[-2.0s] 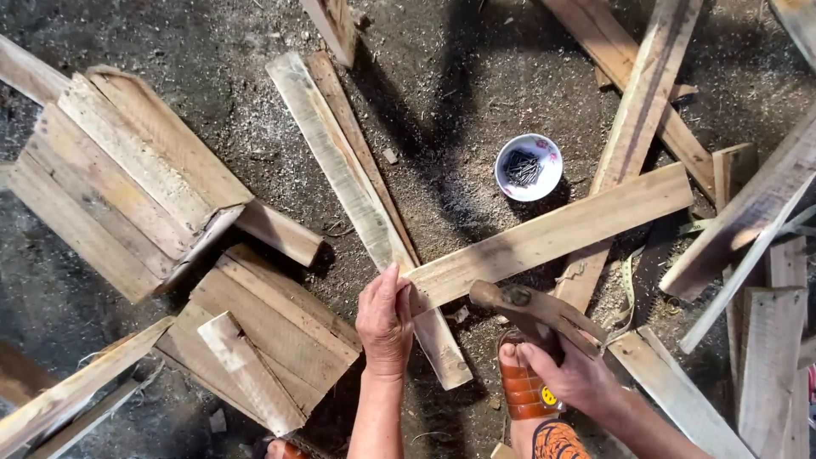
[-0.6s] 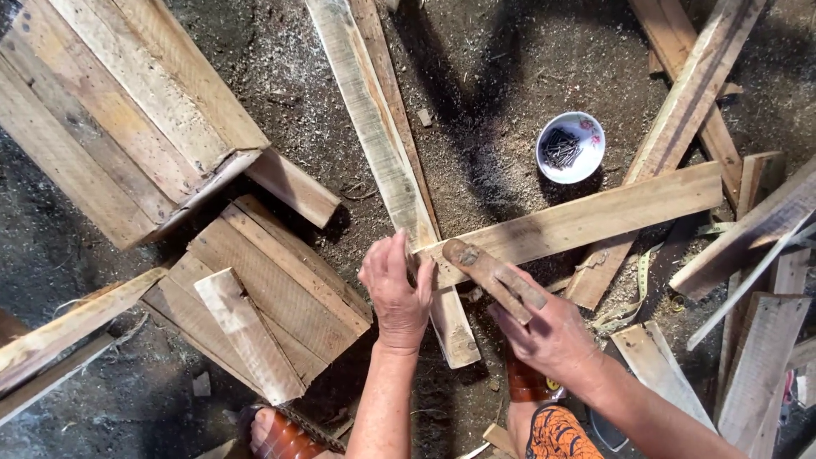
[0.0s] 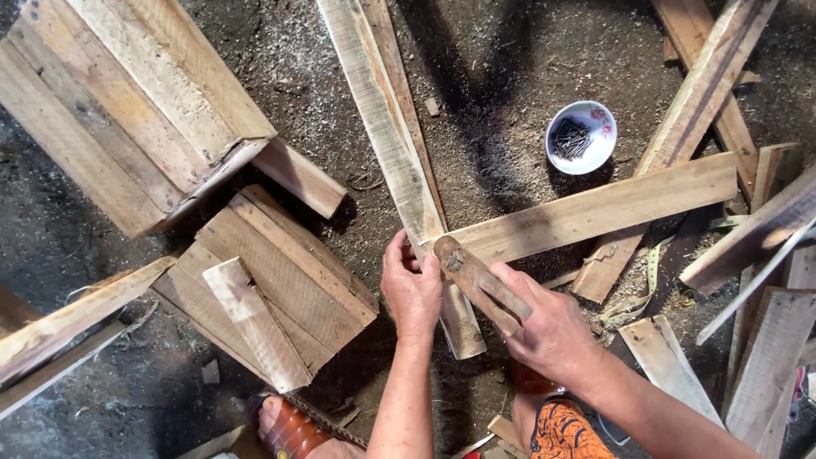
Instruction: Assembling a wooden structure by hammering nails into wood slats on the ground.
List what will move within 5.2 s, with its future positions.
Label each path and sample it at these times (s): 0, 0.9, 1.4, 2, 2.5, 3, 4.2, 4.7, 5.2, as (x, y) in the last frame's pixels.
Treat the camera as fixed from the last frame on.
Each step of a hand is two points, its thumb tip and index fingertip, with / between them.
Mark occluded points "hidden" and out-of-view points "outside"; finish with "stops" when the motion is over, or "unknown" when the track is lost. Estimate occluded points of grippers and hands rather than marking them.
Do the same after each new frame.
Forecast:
rusty claw hammer: (482, 283) (498, 267) (482, 271) (492, 280) (483, 272) (475, 288) (480, 287) (470, 269) (491, 275)
left hand: (429, 256)/(403, 231) (436, 254)/(436, 253) (437, 254)/(436, 248) (437, 255)/(420, 244) (433, 251)/(414, 243) (437, 249)/(418, 243) stops
right hand: (518, 310)/(471, 287) (511, 299)/(498, 259) (494, 300)/(484, 262) (503, 312)/(483, 293) (512, 296)/(474, 273) (519, 316)/(463, 290) (491, 311)/(478, 279) (482, 298)/(478, 262) (504, 302)/(498, 279)

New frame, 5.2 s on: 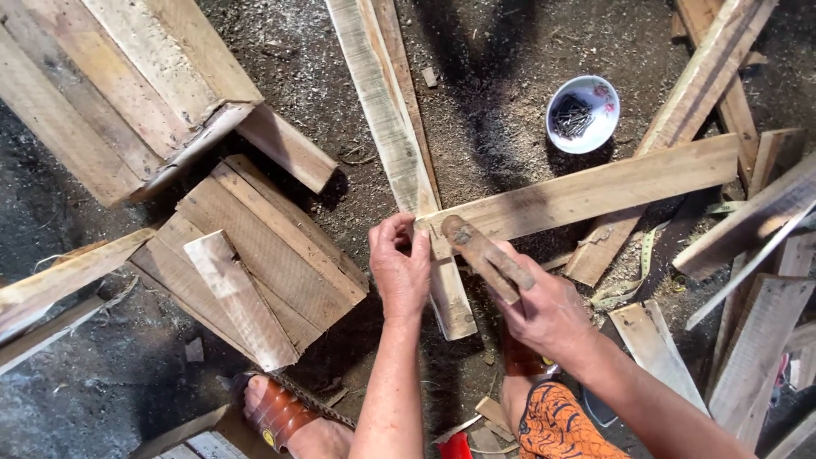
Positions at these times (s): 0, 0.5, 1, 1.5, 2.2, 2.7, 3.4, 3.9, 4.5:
rusty claw hammer: (486, 258) (481, 260) (488, 277) (502, 261) (493, 254) (466, 256) (460, 245) (473, 248) (477, 265)
left hand: (424, 234)/(413, 219) (424, 236)/(415, 222) (423, 232)/(418, 221) (428, 233)/(417, 225) (425, 243)/(400, 226) (426, 242)/(417, 250) stops
right hand: (498, 286)/(492, 262) (483, 296)/(483, 271) (503, 307)/(477, 281) (505, 296)/(497, 282) (514, 291)/(507, 263) (485, 287)/(481, 242) (468, 269)/(450, 226) (482, 280)/(470, 263) (487, 294)/(483, 272)

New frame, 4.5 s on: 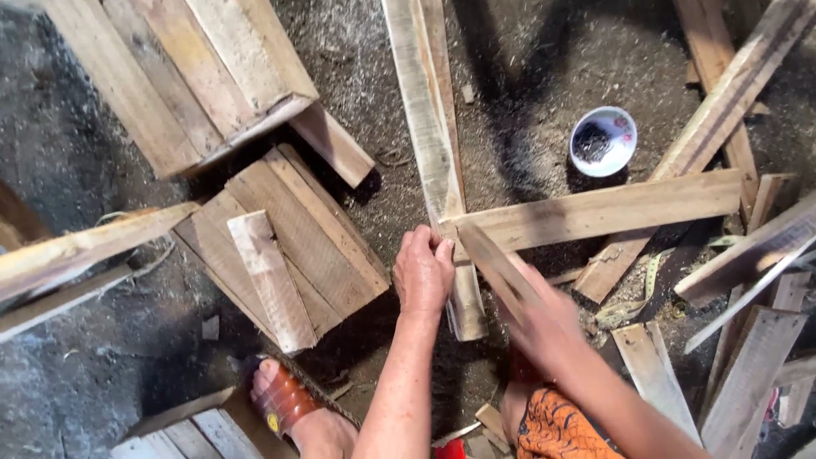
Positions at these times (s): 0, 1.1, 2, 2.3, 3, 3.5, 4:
rusty claw hammer: (495, 268) (502, 266) (505, 247) (492, 240) (517, 248) (628, 342) (635, 352)
left hand: (452, 245)/(439, 250) (451, 241)/(438, 248) (452, 244)/(439, 251) (451, 243)/(438, 249) (451, 242)/(440, 251) (449, 246)/(438, 251) (448, 269)/(431, 261)
right hand: (502, 296)/(500, 275) (500, 300)/(493, 269) (498, 289)/(496, 266) (482, 272)/(477, 243) (504, 274)/(514, 231) (629, 377)/(647, 344) (654, 202)/(648, 179)

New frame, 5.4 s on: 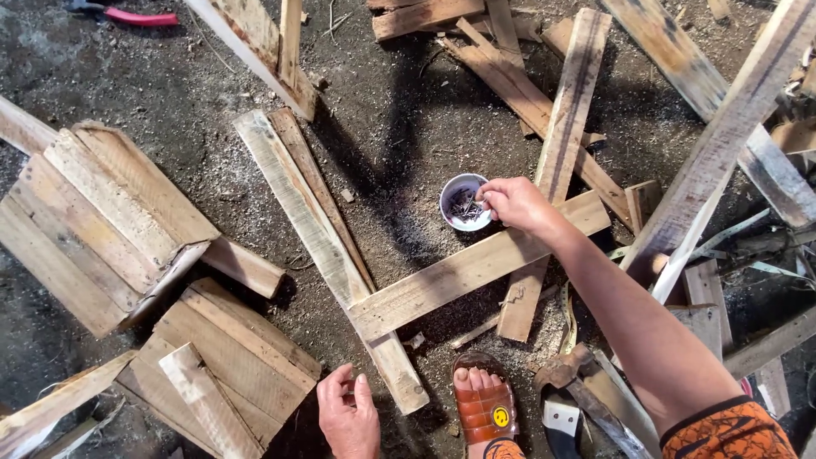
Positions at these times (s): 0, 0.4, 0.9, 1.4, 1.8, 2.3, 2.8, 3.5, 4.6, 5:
rusty claw hammer: (574, 382) (574, 382) (574, 382) (574, 382) (574, 382) (574, 381) (578, 381) (439, 369) (403, 350) (402, 346)
small metal nail: (476, 201) (448, 285) (409, 400) (374, 336) (375, 332) (378, 334) (380, 332) (385, 331) hidden hidden
left hand: (361, 378)/(351, 365) (372, 380)/(372, 370) (410, 415)/(414, 401) (371, 340)/(373, 336) (373, 335)/(373, 330) (378, 336)/(375, 332) (379, 332)/(377, 330) (381, 332)/(380, 328) stops
right hand: (485, 200)/(475, 206) (474, 243)/(467, 247) (407, 410)/(423, 422) (437, 383)/(428, 391) (455, 400)/(443, 404) (593, 385)/(585, 373) (587, 426)/(602, 385) (447, 395)/(451, 350) (420, 382)/(421, 335) (423, 382)/(421, 334)

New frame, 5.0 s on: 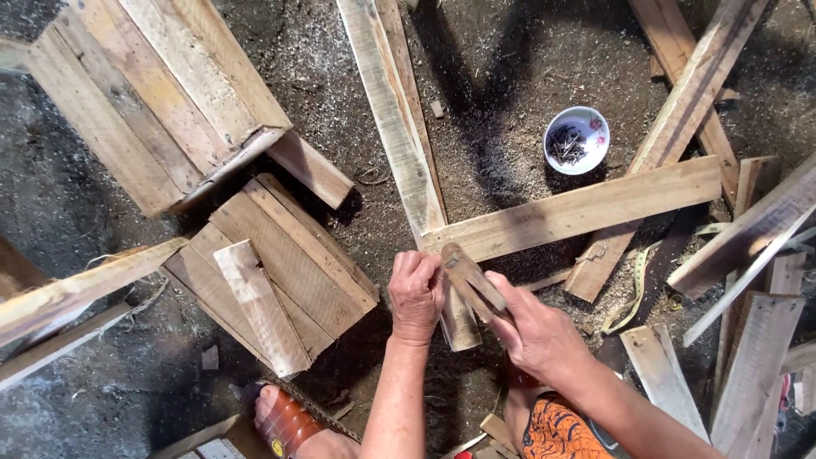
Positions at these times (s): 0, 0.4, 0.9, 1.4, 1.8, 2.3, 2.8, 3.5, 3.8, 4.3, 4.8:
rusty claw hammer: (473, 280) (484, 282) (481, 285) (478, 280) (495, 283) (472, 280) (486, 287) (494, 288) (494, 305) (473, 284) (476, 279)
left hand: (448, 261)/(443, 259) (446, 269)/(441, 254) (449, 265)/(440, 256) (448, 271)/(437, 254) (439, 262)/(411, 239) (440, 262)/(415, 243) (439, 261)/(412, 242) (440, 261)/(415, 243) (440, 261)/(420, 246) stops
right hand: (489, 320)/(490, 273) (500, 330)/(502, 276) (499, 331)/(499, 277) (490, 323)/(491, 274) (508, 330)/(510, 281) (491, 324)/(483, 275) (499, 326)/(487, 282) (508, 327)/(503, 301) (532, 334)/(494, 319) (486, 328)/(477, 278) (492, 316)/(489, 275)

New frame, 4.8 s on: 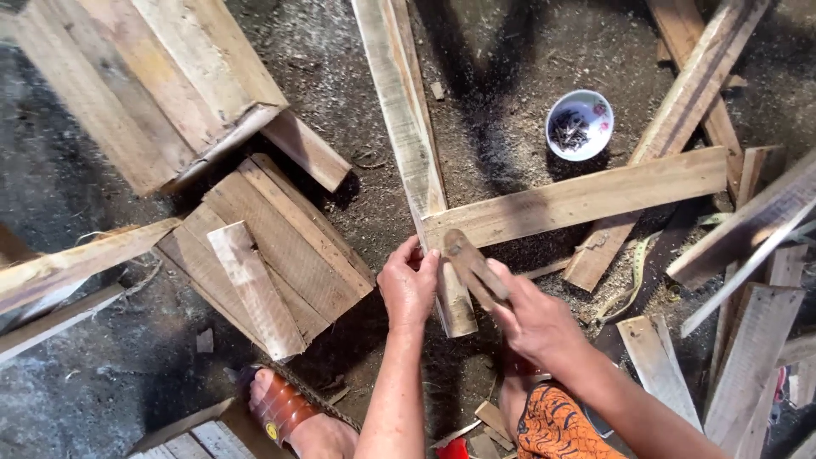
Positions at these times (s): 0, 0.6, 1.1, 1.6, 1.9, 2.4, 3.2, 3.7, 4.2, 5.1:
rusty claw hammer: (476, 268) (491, 306) (474, 278) (477, 264) (475, 281) (483, 266) (493, 269) (482, 278) (502, 260) (660, 387)
long pale grey-streaked slat: (411, 152) (413, 155) (413, 154) (411, 152) (413, 155) (410, 151) (412, 150) (409, 148) (414, 150) (423, 173)
left hand: (438, 254)/(421, 237) (435, 255)/(419, 238) (437, 257)/(420, 240) (435, 252)/(420, 236) (435, 254)/(423, 238) (431, 254)/(417, 237) (433, 253)/(419, 238) (431, 252)/(419, 235) (432, 251)/(419, 236) (462, 249)/(435, 223)
right hand: (491, 306)/(488, 264) (519, 330)/(485, 305) (489, 309)/(485, 268) (486, 305)/(485, 254) (486, 307)/(481, 268) (488, 292)/(480, 246) (483, 304)/(481, 248) (514, 316)/(484, 289) (503, 306)/(497, 294) (671, 398)/(680, 372)

